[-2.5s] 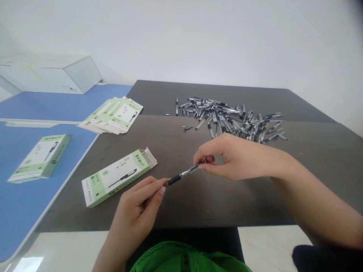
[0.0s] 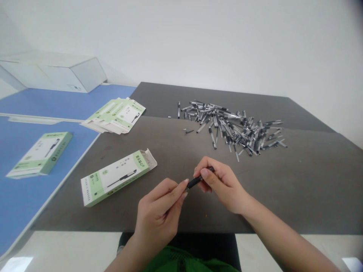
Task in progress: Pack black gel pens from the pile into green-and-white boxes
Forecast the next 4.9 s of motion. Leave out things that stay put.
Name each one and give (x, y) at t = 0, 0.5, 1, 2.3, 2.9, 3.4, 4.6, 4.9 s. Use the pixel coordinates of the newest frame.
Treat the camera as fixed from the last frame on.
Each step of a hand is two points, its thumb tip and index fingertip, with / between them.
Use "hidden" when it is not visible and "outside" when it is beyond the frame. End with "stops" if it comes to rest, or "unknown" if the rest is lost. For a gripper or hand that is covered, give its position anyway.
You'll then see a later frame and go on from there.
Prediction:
open green-and-white pen box: (117, 177) (117, 175) (129, 174) (117, 175) (116, 179) stops
black gel pen: (193, 183) (219, 170) (216, 160) hidden hidden hidden hidden hidden
clear pen cap with black clip: (209, 171) (233, 167) (265, 161) hidden hidden hidden hidden hidden
black gel pen: (213, 138) (213, 138) (213, 138) (213, 138) (186, 174) (177, 173) (190, 185) (191, 185)
left hand: (183, 194)/(195, 184) (148, 175)/(131, 149) (146, 185)/(133, 158) (138, 173)/(130, 155) (182, 173)/(188, 169) (182, 173)/(186, 171) (192, 188)/(198, 192) (192, 189)/(199, 193)
right hand: (198, 171)/(195, 179) (226, 170)/(225, 173) (225, 165)/(223, 170) (223, 134)/(219, 135) (197, 185)/(204, 191) unknown

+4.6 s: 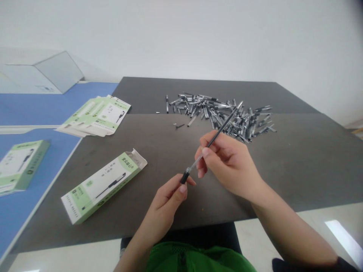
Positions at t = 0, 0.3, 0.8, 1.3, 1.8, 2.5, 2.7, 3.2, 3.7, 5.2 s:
black gel pen: (182, 183) (183, 183) (184, 184) (145, 175) (144, 173) (158, 177) (161, 180) (166, 182) (165, 183) (186, 180)
small silver pen tip cone: (158, 113) (158, 113) (158, 113) (158, 113) (160, 123) (167, 150) (169, 155) (174, 157) (175, 171) (190, 171)
left hand: (185, 186)/(192, 188) (185, 186)/(193, 188) (187, 186)/(193, 192) (149, 179)/(160, 179) (149, 176)/(159, 180) (164, 179)/(172, 183) (167, 181)/(175, 185) (170, 184)/(178, 187) (168, 181)/(176, 186) (183, 182)/(184, 182)
right hand: (199, 151)/(203, 155) (199, 152)/(204, 153) (196, 160)/(199, 163) (194, 116)/(188, 116) (158, 113)/(156, 114) (166, 152)/(165, 151) (169, 157)/(167, 158) (173, 158)/(174, 159) (168, 177)/(175, 171) (186, 179)/(189, 173)

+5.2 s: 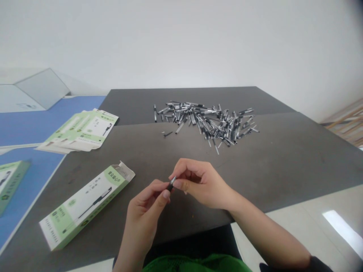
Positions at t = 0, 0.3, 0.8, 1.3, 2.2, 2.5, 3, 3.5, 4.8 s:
black gel pen: (168, 190) (166, 189) (168, 185) (164, 184) (150, 183) (151, 183) (151, 183) (152, 183) (163, 185)
small silver pen tip cone: (174, 180) (171, 178) (184, 167) (172, 165) (159, 163) (160, 164) (161, 164) (162, 164) hidden
clear pen cap with black clip: hidden hidden hidden hidden hidden hidden hidden (198, 128) (177, 168)
left hand: (169, 192)/(171, 191) (170, 192)/(166, 189) (168, 192)/(165, 201) (158, 188)/(159, 189) (148, 188)/(151, 183) (149, 190)/(152, 184) (150, 189)/(154, 183) (150, 188)/(155, 184) (158, 193)/(164, 186)
right hand: (169, 188)/(173, 182) (165, 187)/(170, 181) (177, 176)/(186, 172) (169, 177)/(179, 174) (203, 122)/(196, 119) (200, 127)/(197, 123) (202, 127)/(198, 127) (199, 129)/(197, 124) (175, 173)/(175, 167)

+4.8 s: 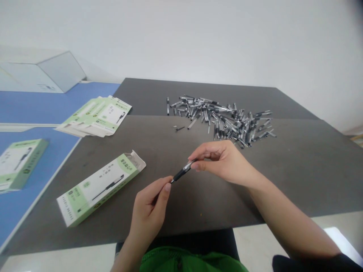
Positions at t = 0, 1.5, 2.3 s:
open green-and-white pen box: (100, 188) (138, 184) (123, 177)
black gel pen: (175, 179) (145, 168) hidden
clear pen cap with black clip: (192, 163) (162, 161) hidden
left hand: (168, 185)/(174, 179) (141, 201)/(128, 171) (129, 180)/(121, 162)
right hand: (190, 169)/(190, 162) (166, 163)/(161, 166) (195, 113)/(189, 114)

